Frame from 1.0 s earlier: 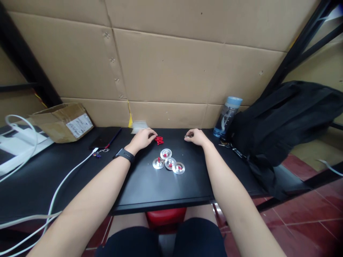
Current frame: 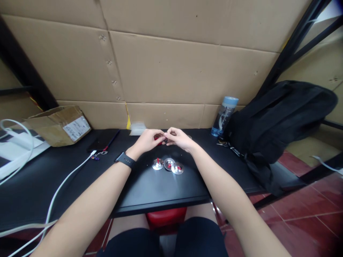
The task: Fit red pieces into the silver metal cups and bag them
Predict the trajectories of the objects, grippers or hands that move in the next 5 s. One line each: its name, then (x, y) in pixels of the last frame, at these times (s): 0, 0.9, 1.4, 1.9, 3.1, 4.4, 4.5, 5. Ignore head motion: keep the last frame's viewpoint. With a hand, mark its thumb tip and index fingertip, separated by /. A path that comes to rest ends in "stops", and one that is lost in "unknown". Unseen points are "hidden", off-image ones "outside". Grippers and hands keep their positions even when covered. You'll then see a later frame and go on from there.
silver metal cup: (167, 138) (186, 136) (187, 138) hidden hidden hidden hidden hidden
silver metal cup: (158, 164) (158, 164) (158, 163) (166, 134) (183, 137) hidden hidden hidden
silver metal cup: (169, 164) (169, 164) (169, 164) (169, 164) (169, 164) (183, 135) (184, 136) hidden
left hand: (166, 137)/(166, 139) (154, 137)/(156, 135) (151, 134)/(154, 133) (166, 136)/(166, 136) (157, 135)/(158, 136) (156, 137)/(156, 138) (157, 137)/(156, 139) (181, 169)/(182, 166)
right hand: (164, 134)/(168, 137) (184, 140)/(186, 136) (158, 161)/(158, 161) (165, 132)/(168, 130) (178, 145)/(178, 140) (181, 139)/(184, 133) (182, 140)/(185, 135) (184, 139)/(186, 136)

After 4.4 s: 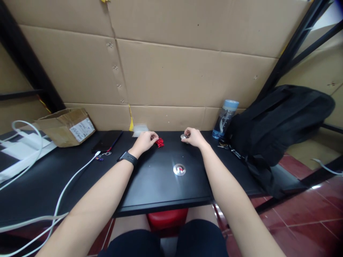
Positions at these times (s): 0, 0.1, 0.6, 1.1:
silver metal cup: (180, 169) (180, 169) (179, 170) (170, 139)
left hand: (158, 138)/(158, 140) (159, 139)/(158, 141) (183, 170)/(183, 168) (170, 139)/(171, 140)
right hand: (182, 140)/(185, 135) (184, 142)/(186, 137) (185, 141)/(187, 137) (169, 145)/(169, 140)

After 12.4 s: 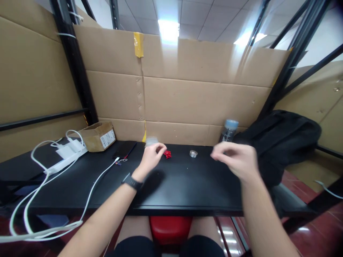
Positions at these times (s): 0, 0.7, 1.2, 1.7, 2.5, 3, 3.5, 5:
silver metal cup: (193, 153) (193, 153) (193, 153) (193, 153) (193, 153) (193, 151) (192, 152) (176, 147)
left hand: (166, 147)/(166, 149) (163, 161)/(159, 151) (160, 153)/(157, 147) (159, 156)/(157, 151) (167, 153)/(169, 151) (168, 152)/(168, 152) (168, 148)/(169, 149) (176, 148)/(177, 148)
right hand: (210, 149)/(208, 148) (189, 157)/(199, 151) (190, 156)/(199, 151) (193, 158)/(198, 153) (191, 154)/(195, 149) (192, 153)/(192, 149) (192, 154)/(192, 149) (176, 153)/(178, 144)

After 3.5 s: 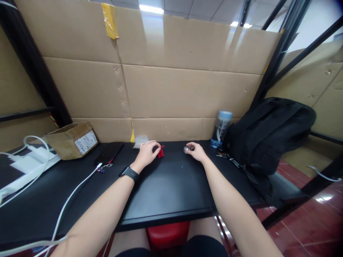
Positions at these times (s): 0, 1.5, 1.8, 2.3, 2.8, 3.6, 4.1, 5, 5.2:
silver metal cup: (186, 149) (168, 147) (168, 147) (172, 155) (176, 166) stops
small red piece: hidden (165, 147) (169, 148) (176, 154) (178, 164) stops
left hand: (160, 148)/(161, 149) (168, 147)/(169, 148) (166, 148)/(168, 148) (157, 144)/(160, 143) (155, 153)/(157, 151) (160, 155)/(159, 156) (162, 154)/(162, 153) (164, 153)/(164, 153) (166, 153)/(165, 153)
right hand: (186, 151)/(186, 146) (168, 153)/(169, 143) (168, 151)/(170, 147) (176, 152)/(177, 155) (180, 153)/(180, 152) (187, 151)/(187, 147) (186, 151)/(187, 147) (188, 150)/(188, 146) (185, 148)/(187, 144)

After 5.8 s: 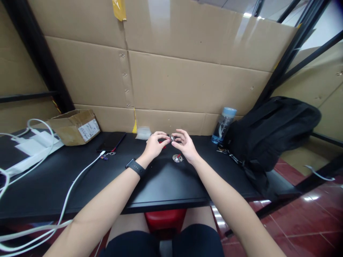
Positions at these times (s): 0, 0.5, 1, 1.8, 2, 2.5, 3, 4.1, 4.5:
silver metal cup: (172, 138) (170, 139) (173, 141) (174, 145) (172, 150) (169, 149) (172, 145) (172, 145) (177, 142)
silver metal cup: (177, 158) (177, 158) (177, 158) (177, 158) (177, 158) (176, 158) (174, 146) (174, 145) (178, 142)
small red piece: (179, 156) (179, 156) (179, 156) (179, 156) (179, 156) (177, 155) (177, 146) (176, 146) (181, 142)
small red piece: (168, 139) (167, 139) (171, 142) (172, 147) (172, 148) (167, 147) (169, 146) (170, 146) (174, 143)
left hand: (169, 140)/(169, 140) (169, 140)/(170, 140) (170, 142)/(172, 142) (174, 143)/(174, 143) (172, 152)/(173, 147) (169, 147)/(169, 148) (169, 146)/(170, 146) (172, 146)/(171, 146) (143, 142)/(146, 142)
right hand: (172, 143)/(176, 131) (171, 145)/(175, 134) (171, 144)/(172, 145) (175, 149)/(173, 150) (176, 148)/(175, 149) (175, 159)/(175, 155) (175, 146)/(176, 146) (172, 152)/(172, 140) (177, 147)/(176, 137)

